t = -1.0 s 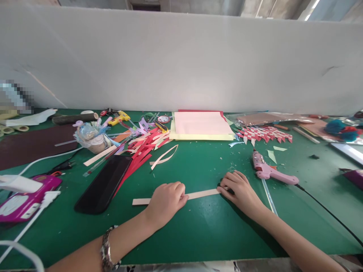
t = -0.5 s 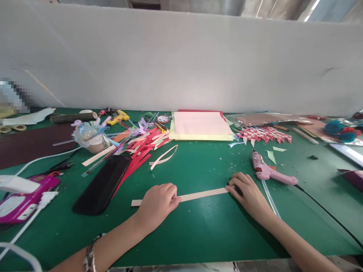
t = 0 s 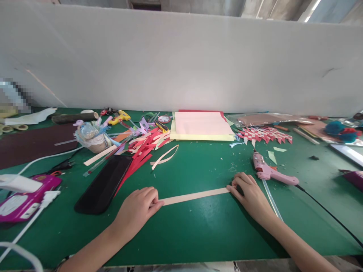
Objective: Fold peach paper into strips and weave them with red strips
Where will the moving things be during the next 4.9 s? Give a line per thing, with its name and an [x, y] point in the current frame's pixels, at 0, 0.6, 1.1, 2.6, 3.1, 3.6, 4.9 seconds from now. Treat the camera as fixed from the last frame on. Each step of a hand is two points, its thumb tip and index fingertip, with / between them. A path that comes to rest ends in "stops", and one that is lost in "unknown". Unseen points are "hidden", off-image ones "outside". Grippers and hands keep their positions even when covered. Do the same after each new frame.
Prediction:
folded peach paper strip: [188, 197] [189, 198] [207, 190] [200, 183] [199, 183] [200, 184] [188, 190]
left hand: [162, 199]/[152, 208] [159, 205]/[156, 211] [184, 198]/[179, 201] [164, 184]/[159, 190] [166, 187]/[169, 184] [181, 217]/[181, 189] [203, 232]/[194, 193]
right hand: [229, 186]/[235, 192] [228, 187]/[230, 189] [194, 197]/[189, 196] [191, 182]/[194, 187] [183, 184]/[189, 187] [191, 183]/[197, 186] [208, 185]/[214, 188]

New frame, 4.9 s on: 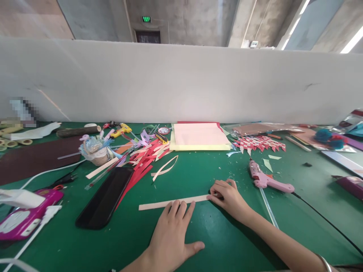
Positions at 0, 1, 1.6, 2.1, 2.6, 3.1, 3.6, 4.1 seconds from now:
left hand: [205, 243]/[195, 203] [203, 236]/[194, 203] [202, 236]/[195, 203] [201, 236]/[194, 203] [184, 237]/[182, 204] [162, 235]/[161, 205] [183, 206]/[183, 200] [188, 196]/[181, 202]
right hand: [208, 195]/[214, 198] [226, 189]/[230, 194] [230, 189]/[230, 192] [234, 192]/[228, 183] [194, 239]/[189, 202] [196, 234]/[189, 204] [196, 199]/[192, 201] [194, 197]/[197, 202]

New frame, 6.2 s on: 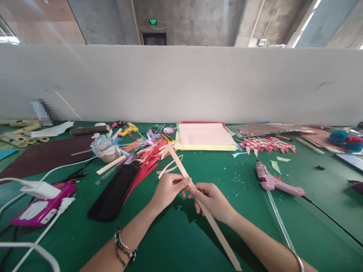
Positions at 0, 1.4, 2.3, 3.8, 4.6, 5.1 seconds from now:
folded peach paper strip: [195, 193] [205, 212] [204, 209] [190, 188] [175, 176] [175, 173]
left hand: [193, 179]/[192, 192] [185, 173]/[181, 187] [189, 177]/[183, 192] [195, 185]/[184, 201] [188, 178]/[178, 189] [191, 183]/[184, 195]
right hand: [190, 187]/[190, 199] [189, 190]/[191, 204] [190, 191]/[191, 204] [191, 191]/[187, 207] [192, 192]/[191, 204] [193, 193]/[190, 204]

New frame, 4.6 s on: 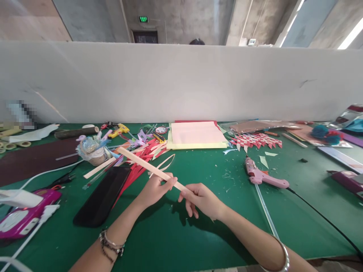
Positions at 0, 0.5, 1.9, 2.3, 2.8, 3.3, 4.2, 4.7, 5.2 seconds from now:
folded peach paper strip: [164, 176] [164, 173] [155, 166] [161, 167] [161, 173] [172, 180] [186, 199] stops
left hand: [177, 178]/[168, 190] [180, 182]/[173, 195] [174, 173]/[171, 183] [171, 172]/[169, 183] [167, 168]/[169, 173] [180, 183]/[177, 187] [191, 201]/[189, 201] [197, 199]/[186, 204] [195, 198]/[185, 203]
right hand: [181, 191]/[180, 204] [181, 192]/[179, 204] [182, 185]/[181, 199] [183, 186]/[179, 201] [181, 196]/[182, 216] [187, 192]/[190, 201] [204, 201]/[198, 200] [200, 195]/[201, 201] [199, 195]/[202, 200]

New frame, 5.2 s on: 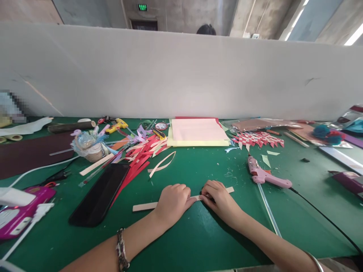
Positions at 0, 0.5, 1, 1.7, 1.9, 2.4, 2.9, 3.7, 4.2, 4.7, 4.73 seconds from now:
folded peach paper strip: [187, 199] [186, 199] [187, 201] [190, 189] [189, 189] [189, 190] [190, 190] [188, 190] [186, 190] [184, 192] [184, 192]
left hand: [198, 198]/[187, 202] [181, 201]/[171, 206] [162, 201]/[154, 208] [181, 208]/[189, 195] [192, 228]/[194, 197] [161, 229]/[166, 195] [154, 230]/[158, 197] [155, 241]/[159, 200] [197, 233]/[198, 194] [177, 237]/[181, 197] unknown
right hand: [202, 195]/[204, 199] [202, 194]/[204, 200] [203, 195]/[205, 199] [204, 184]/[206, 189] [204, 184]/[206, 189] [203, 185]/[206, 189] [204, 184]/[207, 189] [221, 182]/[224, 187] [221, 183]/[224, 187] [186, 230]/[178, 199] [184, 231]/[178, 200]

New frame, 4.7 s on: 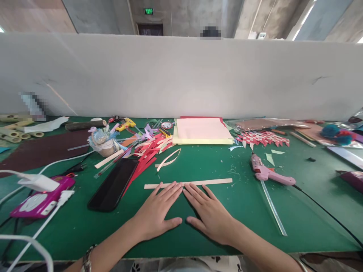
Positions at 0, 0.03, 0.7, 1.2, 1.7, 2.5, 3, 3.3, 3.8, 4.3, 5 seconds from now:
folded peach paper strip: [188, 184] [188, 184] [189, 184] [190, 189] [189, 188] [185, 201] [191, 195] [197, 194] [178, 196] [175, 192] [175, 191]
right hand: [190, 217]/[183, 190] [189, 218]/[183, 191] [227, 204]/[225, 182] [199, 188]/[196, 187] [202, 179]/[198, 183] [191, 199]/[189, 199] [197, 190]/[196, 195] [192, 198]/[194, 204] [222, 186]/[223, 193] [202, 188]/[200, 191] [203, 189]/[210, 200]

